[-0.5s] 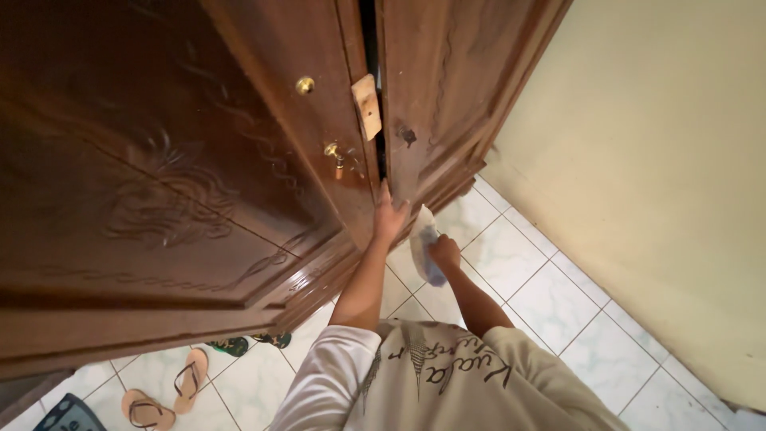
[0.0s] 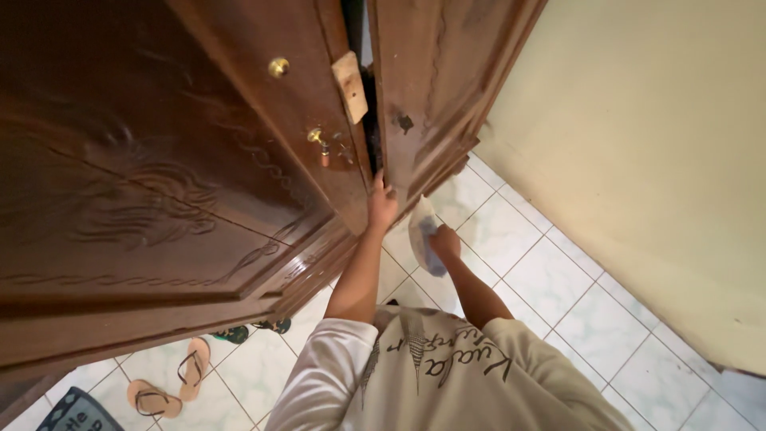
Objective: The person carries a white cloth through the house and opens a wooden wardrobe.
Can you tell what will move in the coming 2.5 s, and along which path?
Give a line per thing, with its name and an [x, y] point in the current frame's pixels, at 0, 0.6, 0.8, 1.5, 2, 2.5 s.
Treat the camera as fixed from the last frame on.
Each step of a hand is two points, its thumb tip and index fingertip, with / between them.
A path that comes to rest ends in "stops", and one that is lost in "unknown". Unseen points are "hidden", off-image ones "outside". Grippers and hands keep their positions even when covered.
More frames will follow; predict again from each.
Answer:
white folded cloth: [425, 237] [430, 255] [428, 258] [436, 251] [434, 176] [419, 182]
brown wooden wardrobe door: [438, 89] [447, 107] [448, 114] [553, 94] [596, 74] [585, 62]
left hand: [394, 189]/[382, 166] [400, 191]/[399, 177] [405, 197]/[409, 187] [469, 220]/[482, 207] [469, 187]/[476, 172] [480, 200]/[485, 194]
right hand: [434, 233]/[438, 233] [437, 250]/[443, 246] [435, 254]/[441, 250] [437, 232]/[445, 217] [442, 200]/[445, 191] [431, 190]/[436, 184]

